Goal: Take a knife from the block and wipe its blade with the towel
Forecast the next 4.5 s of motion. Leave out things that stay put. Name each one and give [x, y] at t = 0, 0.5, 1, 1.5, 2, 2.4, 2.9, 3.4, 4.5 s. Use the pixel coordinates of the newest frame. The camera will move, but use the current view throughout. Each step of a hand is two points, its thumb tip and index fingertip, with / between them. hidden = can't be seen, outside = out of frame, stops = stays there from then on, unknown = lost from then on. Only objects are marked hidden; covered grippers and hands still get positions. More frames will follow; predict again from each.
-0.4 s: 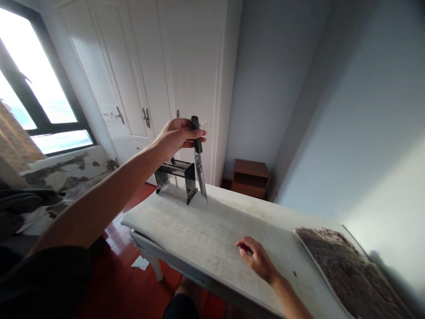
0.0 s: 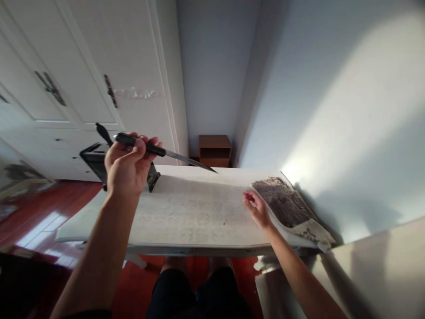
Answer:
steel cleaver with black handle: [171, 154] [193, 169] [201, 164] [210, 175] [215, 178] [216, 180] [206, 171] [205, 171] [204, 174]
brown and cream patterned towel: [290, 207] [274, 202] [229, 192] [221, 190] [217, 192] [215, 188] [213, 185] [210, 186] [201, 183]
left hand: [148, 141]/[137, 138] [174, 173]/[163, 170] [188, 173]/[181, 172] [201, 189]/[194, 187] [216, 204]/[212, 199] [216, 199]/[214, 203] [210, 191]/[209, 193] [208, 191]/[207, 191] [209, 194]/[209, 195]
right hand: [245, 199]/[244, 195] [271, 193]/[276, 194] [239, 183]/[234, 187] [239, 181]/[230, 183] [229, 183]/[225, 185] [224, 183]/[221, 185] [224, 183]/[221, 183] [221, 179]/[222, 179] [219, 181]/[220, 168]

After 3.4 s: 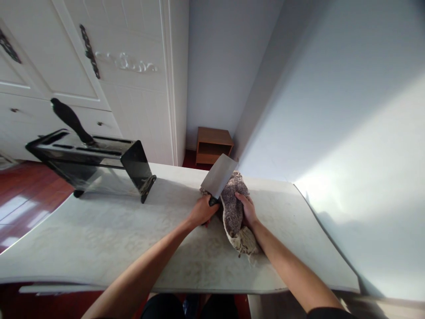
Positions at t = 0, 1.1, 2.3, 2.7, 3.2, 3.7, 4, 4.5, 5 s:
steel cleaver with black handle: [217, 181] [216, 185] [223, 178] [220, 184] [222, 184] [222, 184] [224, 184] [225, 184] [223, 186]
brown and cream patterned towel: [233, 213] [228, 217] [238, 242] [238, 231] [236, 216] [234, 227] [234, 232] [233, 231] [236, 220]
left hand: [218, 205]/[216, 205] [219, 210]/[218, 210] [216, 210]/[218, 208] [218, 207]/[215, 210] [222, 208]/[215, 209] [220, 207]/[214, 207] [217, 209]/[213, 205] [220, 209]/[214, 204] [218, 210]/[207, 211]
right hand: [236, 193]/[234, 191] [236, 197]/[238, 181] [222, 204]/[207, 197] [236, 197]/[231, 180] [242, 187]/[244, 180] [231, 193]/[226, 191] [224, 203]/[223, 199] [226, 198]/[224, 194] [240, 187]/[236, 185]

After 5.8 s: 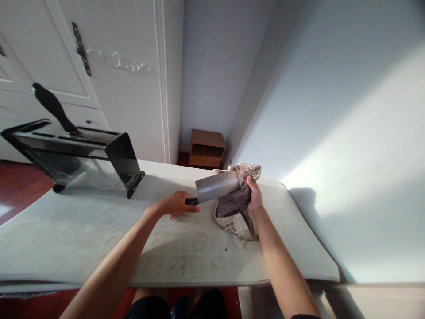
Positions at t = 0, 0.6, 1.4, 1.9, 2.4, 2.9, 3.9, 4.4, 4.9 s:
steel cleaver with black handle: [211, 189] [207, 190] [207, 179] [214, 178] [228, 174] [208, 187] [214, 184] [213, 180] [214, 176]
brown and cream patterned towel: [235, 203] [231, 206] [229, 207] [229, 206] [218, 222] [218, 218] [233, 206] [233, 205] [223, 222]
left hand: [200, 209]/[188, 210] [197, 209]/[184, 209] [203, 199]/[189, 202] [203, 198]/[195, 197] [203, 199]/[198, 197] [203, 202]/[197, 200] [201, 202]/[194, 202] [203, 200]/[192, 203] [209, 203]/[203, 203]
right hand: [247, 177]/[243, 178] [236, 182]/[235, 180] [237, 181]/[235, 180] [243, 181]/[241, 177] [209, 200]/[209, 191] [219, 193]/[217, 185] [245, 179]/[244, 181] [246, 179]/[240, 178] [226, 188]/[220, 187]

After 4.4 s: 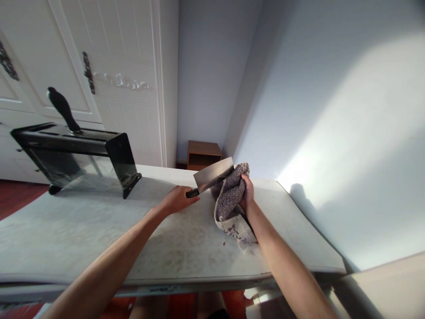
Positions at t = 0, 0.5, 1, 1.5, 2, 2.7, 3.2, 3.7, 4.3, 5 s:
steel cleaver with black handle: [208, 177] [209, 172] [211, 170] [212, 170] [212, 170] [203, 169] [208, 169] [213, 171] [208, 171] [198, 172]
brown and cream patterned towel: [230, 202] [220, 217] [217, 225] [214, 225] [213, 224] [219, 225] [221, 231] stops
left hand: [199, 197]/[188, 201] [205, 199]/[199, 200] [203, 202]/[200, 199] [198, 202]/[199, 195] [199, 202]/[201, 191] [200, 193]/[197, 196] [202, 197]/[199, 197] [201, 200]/[201, 197] [206, 198]/[202, 200] [200, 190]/[194, 198]
right hand: [240, 175]/[235, 175] [220, 183]/[215, 184] [210, 190]/[209, 189] [209, 190]/[208, 187] [210, 187]/[207, 186] [215, 184]/[214, 179] [214, 188]/[211, 179] [209, 192]/[206, 185] [212, 188]/[211, 188] [213, 186]/[211, 187]

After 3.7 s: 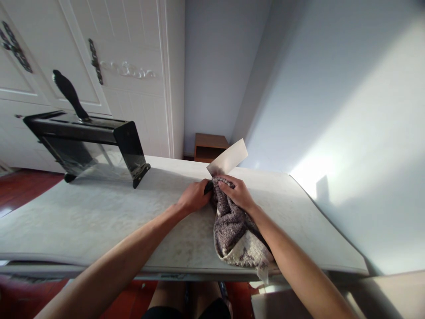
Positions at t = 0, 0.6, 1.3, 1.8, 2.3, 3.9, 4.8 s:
steel cleaver with black handle: [222, 163] [218, 162] [208, 163] [203, 161] [213, 158] [218, 164] [217, 175]
brown and cream patterned towel: [232, 226] [233, 226] [232, 224] [231, 225] [231, 226] hidden [234, 213]
left hand: [210, 192]/[210, 189] [216, 190]/[211, 191] [209, 182]/[203, 189] [203, 183]/[199, 186] [207, 191]/[203, 193] [209, 192]/[204, 194] [212, 193]/[201, 194]

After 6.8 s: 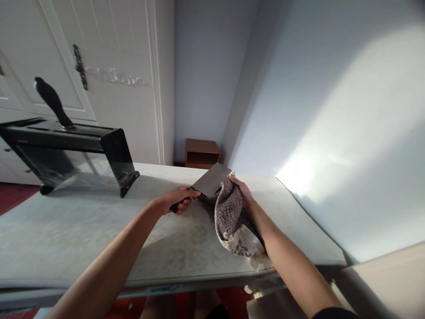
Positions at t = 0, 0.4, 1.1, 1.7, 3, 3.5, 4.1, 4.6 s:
steel cleaver with black handle: [205, 185] [208, 189] [210, 198] [209, 190] [209, 181] [217, 189] [215, 183] [212, 172]
brown and cream patterned towel: [230, 215] [237, 209] [241, 208] [240, 206] [228, 230] [229, 228] [231, 218] hidden
left hand: [203, 193]/[193, 197] [204, 196]/[194, 200] [202, 199]/[195, 206] [200, 192]/[196, 199] [202, 197]/[191, 200] [195, 205]/[187, 206] [202, 197]/[190, 202] [200, 193]/[196, 196]
right hand: [229, 178]/[226, 179] [241, 175]/[237, 175] [246, 172]/[237, 172] [246, 172]/[239, 173] [225, 188]/[217, 190] [229, 184]/[225, 178] [236, 177]/[232, 177] unknown

